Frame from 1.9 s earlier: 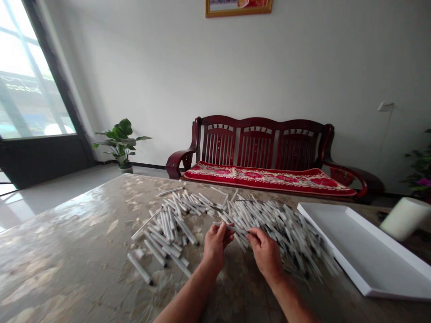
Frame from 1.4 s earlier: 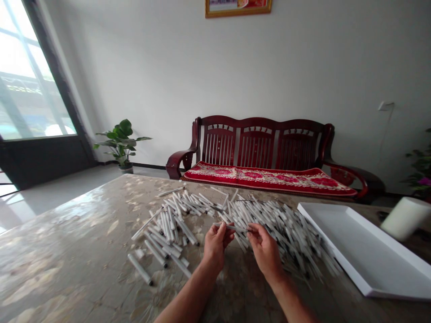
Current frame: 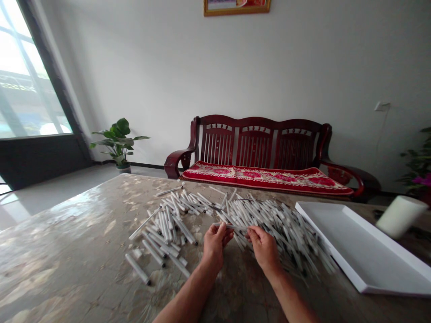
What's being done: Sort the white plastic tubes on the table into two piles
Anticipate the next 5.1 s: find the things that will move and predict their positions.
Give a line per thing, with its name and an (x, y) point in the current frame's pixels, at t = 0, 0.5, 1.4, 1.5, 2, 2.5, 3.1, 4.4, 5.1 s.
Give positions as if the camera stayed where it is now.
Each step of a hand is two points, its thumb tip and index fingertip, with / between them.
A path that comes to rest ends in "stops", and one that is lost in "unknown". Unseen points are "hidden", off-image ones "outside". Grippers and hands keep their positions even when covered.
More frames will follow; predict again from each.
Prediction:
white plastic pen tube: (232, 229) (230, 227) (219, 223) (215, 221) hidden hidden hidden hidden hidden
white plastic pen tube: hidden hidden hidden hidden (189, 221) (214, 216) (232, 233) (226, 229) (227, 230)
white plastic pen tube: hidden hidden hidden (229, 237) (229, 237) (230, 240) (237, 292) stops
left hand: (228, 220)/(225, 227) (223, 219)/(220, 226) (225, 225)/(222, 214) (217, 227)/(218, 212) (198, 234)/(203, 229) (210, 227)/(210, 211) (232, 224)/(228, 224) (233, 225)/(229, 231) (234, 225)/(230, 233)
right hand: (248, 228)/(244, 232) (255, 229)/(251, 223) (278, 226)/(278, 221) (266, 231)/(263, 225) (242, 247)/(232, 236) (247, 241)/(238, 232) (241, 239)/(239, 250) (248, 233)/(245, 229) (247, 232)/(242, 235)

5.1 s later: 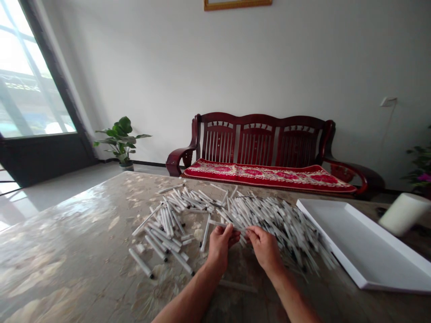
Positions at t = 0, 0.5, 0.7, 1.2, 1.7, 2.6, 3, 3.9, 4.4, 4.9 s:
white plastic pen tube: (227, 226) (227, 225) (227, 226) (227, 226) (213, 220) (210, 223) (208, 217) hidden hidden hidden
white plastic pen tube: (238, 286) (238, 286) (238, 286) (238, 286) (238, 286) (238, 286) (231, 286) (243, 234) stops
left hand: (234, 221)/(231, 229) (233, 221)/(230, 227) (233, 222)/(230, 229) (232, 222)/(230, 229) (224, 215)/(221, 223) (213, 215)/(216, 220) (211, 218)/(213, 212) (241, 237)/(244, 236) stops
right hand: (247, 228)/(242, 231) (248, 226)/(244, 231) (247, 230)/(243, 231) (250, 230)/(246, 228) (279, 220)/(276, 221) (247, 234)/(244, 235) (223, 287)/(224, 265) (256, 225)/(258, 241) (256, 227)/(253, 233) (255, 228)/(254, 235)

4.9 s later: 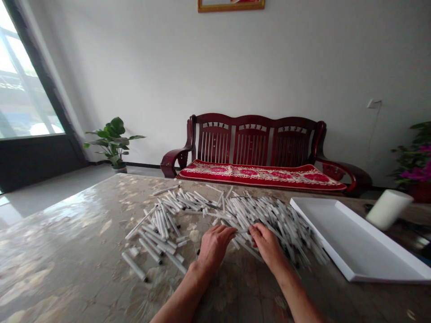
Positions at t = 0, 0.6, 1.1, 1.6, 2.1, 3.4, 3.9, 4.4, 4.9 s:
white plastic pen tube: (239, 231) (238, 229) (235, 230) (238, 231) (221, 221) (217, 217) hidden hidden hidden
left hand: (235, 235)/(238, 233) (234, 234)/(236, 232) (229, 233)/(235, 232) (232, 236)/(237, 233) (222, 227)/(227, 222) (225, 217)/(220, 209) (184, 241)/(188, 235) (196, 228)/(202, 220) (189, 251)/(194, 243)
right hand: (250, 227)/(249, 235) (250, 228)/(247, 225) (256, 228)/(252, 225) (252, 227)/(249, 230) (278, 219)/(274, 221) (247, 233)/(244, 223) (215, 259)/(210, 242) (239, 240)/(231, 233) (235, 244)/(226, 243)

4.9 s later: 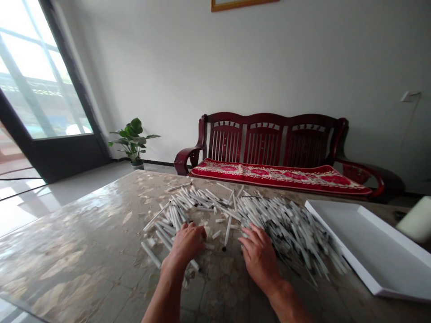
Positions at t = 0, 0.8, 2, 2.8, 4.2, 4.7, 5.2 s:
white plastic pen tube: (195, 233) (240, 237) (236, 225) (236, 224) (217, 219) (208, 211) hidden
left hand: (201, 245)/(206, 239) (239, 240)/(241, 240) (230, 218)/(228, 223) (230, 220)/(228, 222) (215, 216)/(215, 218) (210, 215)/(211, 205) (198, 225)/(196, 216)
right hand: (246, 243)/(237, 241) (251, 232)/(248, 242) (254, 231)/(252, 231) (256, 230)/(253, 224) (282, 222)/(279, 224) (264, 229)/(263, 220) (240, 245)/(236, 230)

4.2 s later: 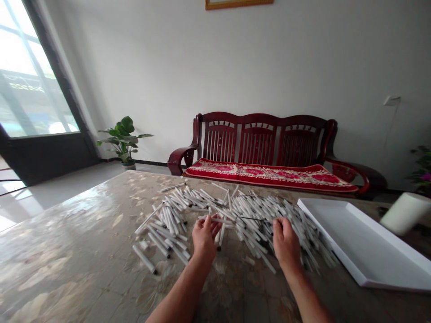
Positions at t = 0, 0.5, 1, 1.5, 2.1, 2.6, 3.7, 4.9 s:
white plastic pen tube: (211, 220) (202, 212) hidden hidden hidden hidden hidden hidden
white plastic pen tube: hidden hidden hidden (206, 215) (215, 217) (241, 225) (244, 228) (240, 227)
left hand: (209, 216)/(209, 219) (205, 216)/(205, 206) (192, 226)/(190, 217) (206, 231)/(211, 231) (214, 224)/(212, 220) (232, 228)/(236, 227) (242, 227)/(240, 222) (235, 223)/(235, 225)
right hand: (275, 221)/(273, 222) (258, 228)/(257, 220) (235, 245)/(231, 230) (243, 241)/(234, 236) (244, 238)/(235, 238) (263, 221)/(260, 224) (258, 223)/(258, 237) (250, 229)/(247, 227)

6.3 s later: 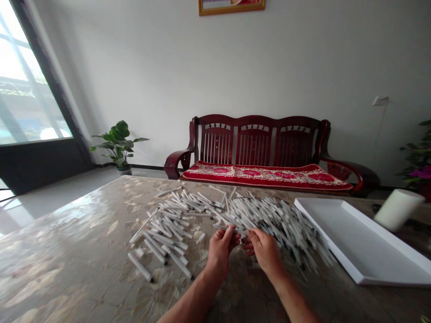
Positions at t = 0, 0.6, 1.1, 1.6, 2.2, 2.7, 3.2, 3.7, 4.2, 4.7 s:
white plastic pen tube: (239, 232) (239, 231) (237, 230) (235, 229) (218, 225) (217, 225) (206, 203) hidden hidden hidden
white plastic pen tube: hidden hidden hidden hidden hidden hidden hidden (217, 208) (220, 223) (230, 227)
thin dark pen refill: hidden hidden hidden (247, 230) (255, 225) hidden hidden hidden hidden hidden
left hand: (235, 226)/(234, 231) (235, 227)/(234, 230) (231, 222)/(229, 228) (230, 221)/(227, 227) (219, 218)/(217, 225) (223, 223)/(219, 219) (205, 205)/(209, 202) (211, 207)/(213, 203) (215, 243)/(218, 227) (207, 234)/(216, 232)
right hand: (247, 228)/(242, 236) (248, 229)/(246, 239) (247, 231)/(245, 234) (251, 230)/(248, 233) (273, 222)/(269, 225) (256, 231)/(250, 224) (236, 247)/(232, 249) (237, 246)/(231, 249) (240, 246)/(235, 246) (249, 237)/(244, 237)

